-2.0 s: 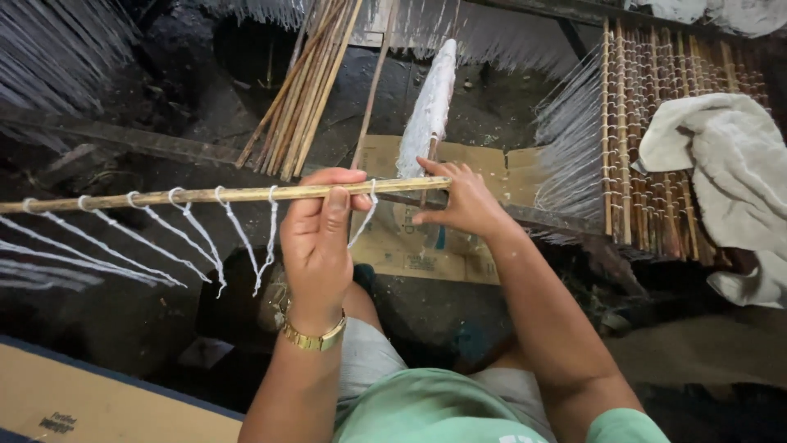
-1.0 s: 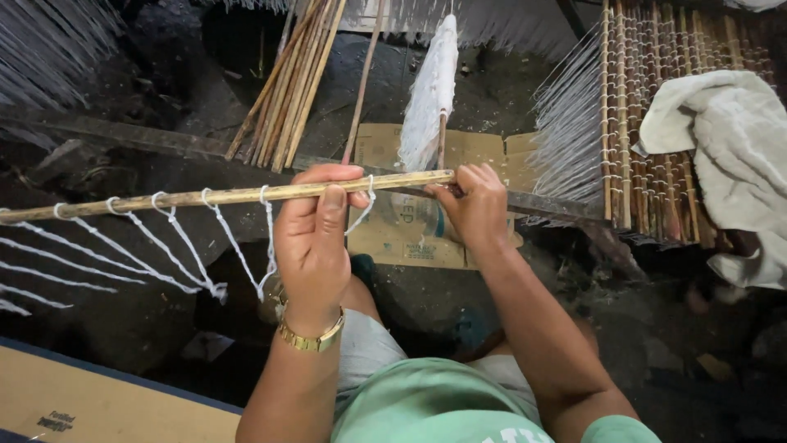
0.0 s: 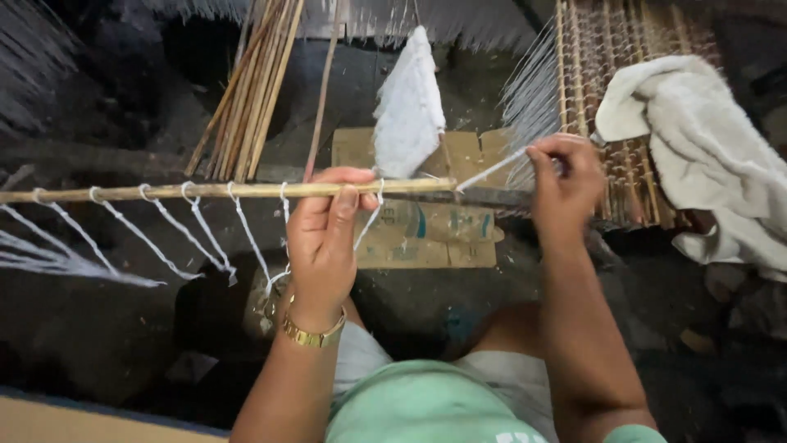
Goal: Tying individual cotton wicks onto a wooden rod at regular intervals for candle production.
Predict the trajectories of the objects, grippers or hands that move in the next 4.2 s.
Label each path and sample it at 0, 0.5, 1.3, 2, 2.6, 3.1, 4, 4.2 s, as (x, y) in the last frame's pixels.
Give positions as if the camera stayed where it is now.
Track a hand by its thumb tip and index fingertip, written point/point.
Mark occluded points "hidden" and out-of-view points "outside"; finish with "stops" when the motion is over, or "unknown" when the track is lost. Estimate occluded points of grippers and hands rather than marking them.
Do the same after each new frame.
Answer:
wooden rod with tied wicks: (203, 191) (239, 173) (241, 178) (246, 173) (250, 174) (262, 162) (291, 131) (288, 98)
single cotton wick: (494, 169) (506, 319) (489, 242) (494, 268) (476, 259) (494, 236) (469, 240) (510, 224)
left hand: (350, 185)/(371, 175) (387, 189)/(410, 179) (393, 198)/(418, 187) (441, 209)/(466, 205) (452, 223)/(475, 214) (491, 250)/(488, 236) (459, 219)/(462, 222) (491, 234)/(479, 230)
right hand: (525, 146)/(534, 152) (543, 230)/(549, 254) (526, 205)/(515, 210) (508, 218)/(493, 205) (517, 234)/(503, 219) (529, 227)/(512, 202) (524, 220)/(516, 202) (544, 213)/(514, 193)

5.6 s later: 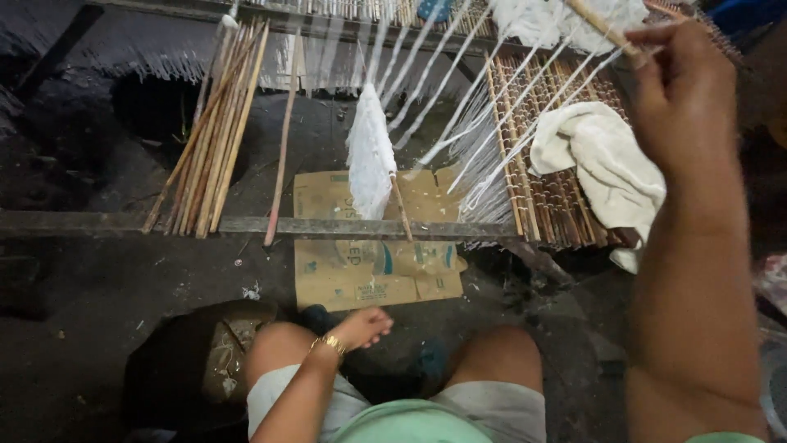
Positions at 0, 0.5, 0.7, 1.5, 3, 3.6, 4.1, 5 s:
wooden rod with tied wicks: (588, 15) (532, 65) (505, 114) (503, 133) hidden hidden hidden hidden
thin dark wooden rod: (199, 126) (199, 126) (199, 126) (199, 126) (201, 112) (261, 123) (261, 135) (262, 149)
left hand: (391, 322)/(385, 331) (372, 339)/(370, 340) (371, 338)/(370, 341) (371, 336)/(370, 340) (161, 192)/(153, 177) (257, 199)/(242, 179) (289, 208)/(272, 213) (205, 172)/(196, 168)
right hand: (641, 62)/(628, 45) (559, 171)/(562, 140) (517, 208)/(515, 184) (503, 221)/(503, 210) (403, 192)/(403, 176) (418, 187)/(413, 173) stops

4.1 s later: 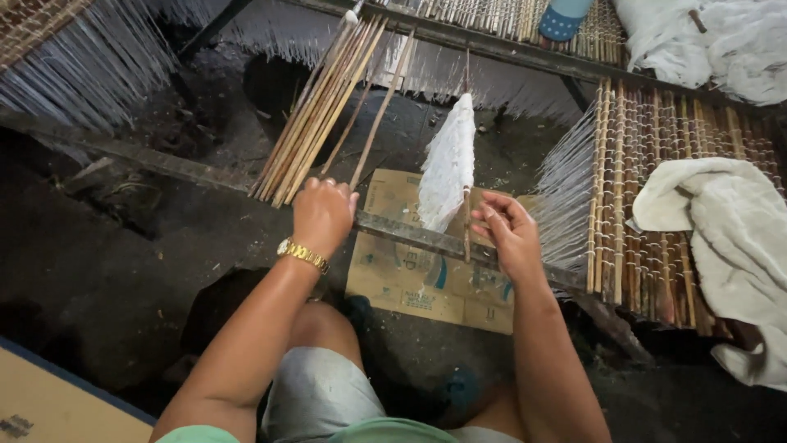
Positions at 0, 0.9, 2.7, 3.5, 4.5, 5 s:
thin dark wooden rod: (349, 126) (327, 182) stops
wooden rod with waxy tip: (307, 96) (309, 89) (467, 341) (543, 379) (447, 398) (453, 342)
knife: hidden hidden hidden hidden (657, 357) (539, 373)
left hand: (357, 199)/(341, 200) (295, 149)/(288, 144) (318, 263)/(327, 287) (373, 354)/(396, 264) (525, 378)/(531, 380) (493, 323)/(485, 335)
right hand: (487, 210)/(486, 195) (492, 211)/(489, 195) (463, 360)/(459, 326) (743, 325)/(765, 304) outside/(633, 441) (540, 424)/(539, 422)

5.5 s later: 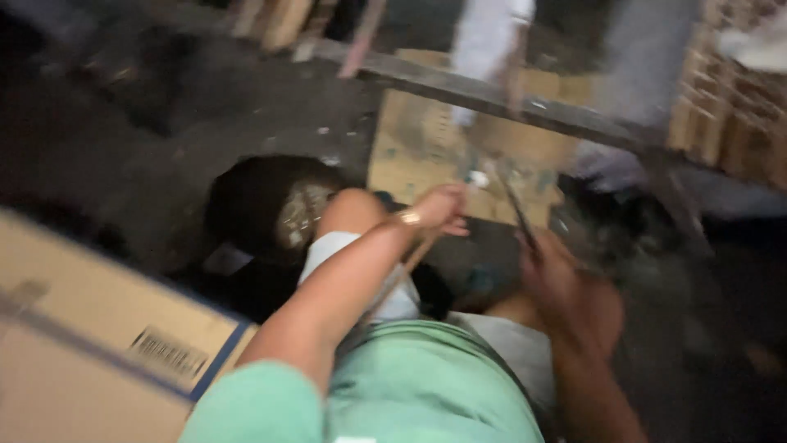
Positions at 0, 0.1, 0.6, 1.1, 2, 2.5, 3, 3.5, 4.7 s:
knife: (523, 224) (515, 209) (474, 178) (463, 167) (473, 164) (460, 180) (454, 167) (496, 152) (478, 190)
left hand: (460, 202)/(463, 191) (453, 202)/(456, 195) (468, 199)/(475, 202) (459, 189)/(469, 191) (448, 204)/(453, 195) (452, 196)/(453, 208) (450, 199)/(453, 205) (442, 203)/(447, 203) (432, 192)/(436, 203)
right hand: (517, 247)/(521, 230) (511, 235)/(510, 212) (479, 192)/(500, 159) (463, 176)/(470, 159) (466, 155)/(474, 155) (466, 191)/(487, 164) (459, 169)/(475, 151) (493, 162)/(494, 169) (482, 199)/(484, 211)

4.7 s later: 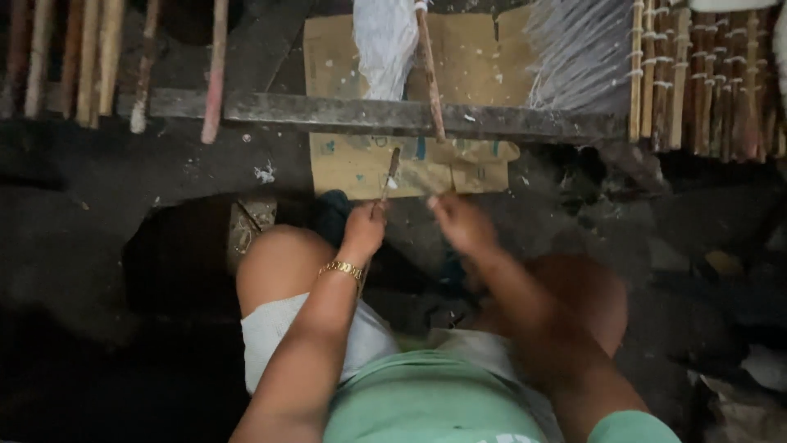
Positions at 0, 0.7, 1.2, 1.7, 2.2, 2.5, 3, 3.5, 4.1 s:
wooden rod with waxy tip: (363, 281) (390, 305) (369, 295) (358, 293) stops
knife: (428, 191) (475, 161) (401, 209) (392, 206) (408, 193) (476, 168) (463, 175) stops
left hand: (379, 203)/(387, 211) (409, 238)/(411, 248) (394, 216)/(400, 226) (382, 214)/(389, 217) (382, 216)/(392, 216) (388, 221)/(401, 216) (389, 223)/(394, 215) (390, 232)/(391, 223) (387, 231)/(390, 227)
right hand: (433, 203)/(440, 211) (460, 190)/(466, 199) (416, 217)/(429, 225) (411, 213)/(422, 219) (420, 204)/(430, 212) (473, 186)/(480, 198) (463, 190)/(468, 198) (465, 181)/(476, 199) (472, 189)/(478, 206)

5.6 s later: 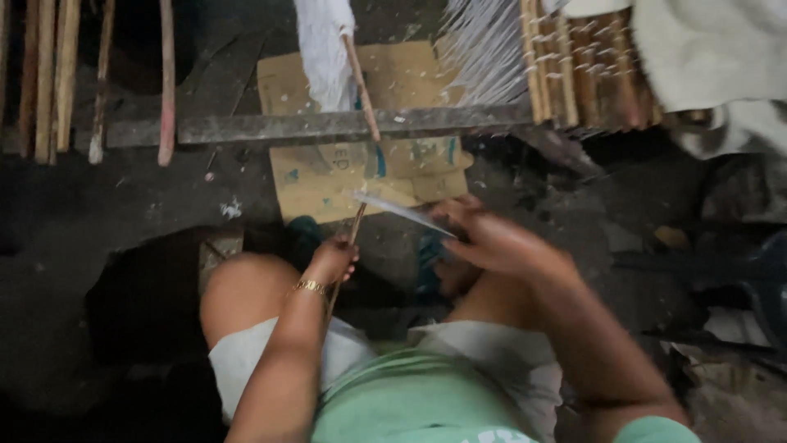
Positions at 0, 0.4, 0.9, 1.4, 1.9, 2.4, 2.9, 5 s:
wooden rod with waxy tip: (332, 308) (338, 303) (435, 254) (486, 230) outside outside outside (408, 25)
knife: (424, 219) outside outside stops
stick with bundle of white wicks: (327, 47) (327, 47) (327, 47) (327, 47) (327, 47) outside hidden (430, 254)
left hand: (357, 249)/(352, 242) (360, 246)/(362, 236) (424, 261)/(437, 262) (469, 226)/(489, 217) (369, 218)/(384, 187) (289, 182)/(303, 158) outside unknown
right hand: (448, 242)/(437, 211) (653, 11)/outside (508, 196)/(499, 179) (507, 246)/(488, 215) (453, 70)/(449, 26) (361, 55)/(367, 44) outside (630, 269)/(617, 255)

